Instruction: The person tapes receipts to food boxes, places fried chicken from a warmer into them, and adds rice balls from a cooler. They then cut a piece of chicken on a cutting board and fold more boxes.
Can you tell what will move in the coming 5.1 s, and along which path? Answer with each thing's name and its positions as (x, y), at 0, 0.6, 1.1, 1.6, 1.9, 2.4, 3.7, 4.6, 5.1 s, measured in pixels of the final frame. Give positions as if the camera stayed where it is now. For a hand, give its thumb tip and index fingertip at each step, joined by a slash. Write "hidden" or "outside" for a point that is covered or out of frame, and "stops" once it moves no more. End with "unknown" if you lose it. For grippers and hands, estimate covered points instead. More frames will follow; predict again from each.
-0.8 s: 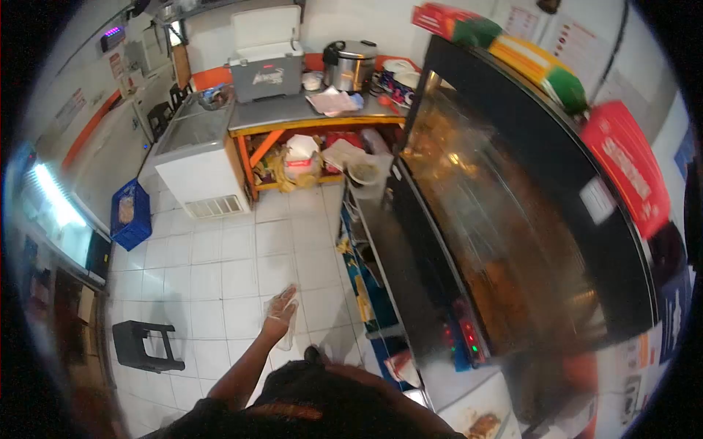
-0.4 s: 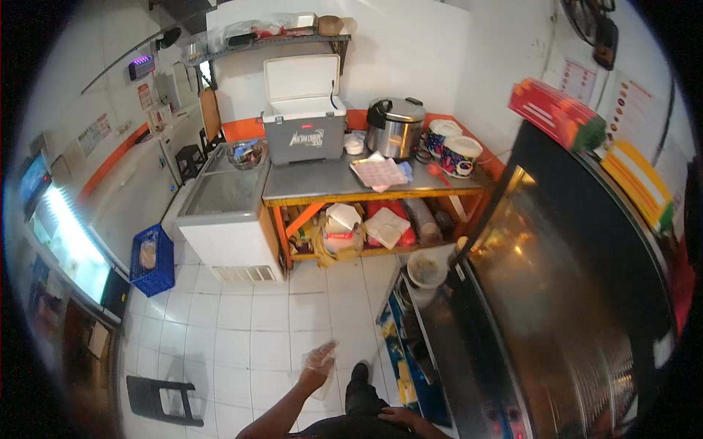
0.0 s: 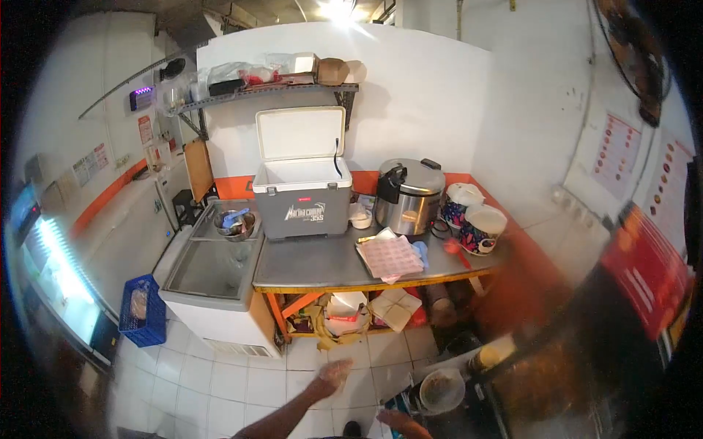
brown paper food box: (332, 71) (332, 71) (330, 67) (329, 67) (331, 67) (335, 68) (328, 67) (306, 206) (318, 233)
left hand: (344, 370)/(350, 360) (326, 94)/(330, 86) (326, 78)/(325, 77) (325, 80)/(323, 78) (325, 79)/(326, 76) (327, 78)/(331, 75) (322, 78)/(324, 76) (304, 215)/(302, 218) (321, 178)/(316, 167)
right hand: (381, 415)/(378, 410) (370, 291)/(372, 290) (377, 229)/(377, 234) (333, 95)/(333, 84) (331, 89)/(331, 80) (332, 84)/(331, 83) (331, 85)/(331, 82) (365, 73)/(367, 72) (370, 66)/(371, 66)

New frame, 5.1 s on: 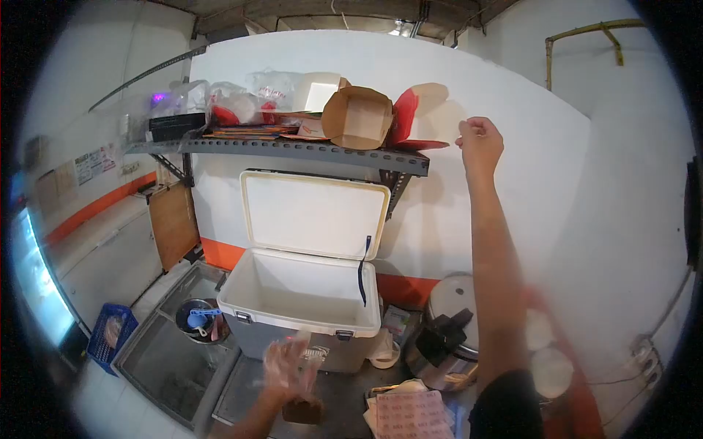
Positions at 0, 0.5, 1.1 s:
left hand: (315, 362)/(307, 341) (420, 153)/(415, 146) (418, 140)/(411, 134)
right hand: (464, 121)/(464, 123) (455, 127)/(459, 127) (422, 138)/(446, 114)

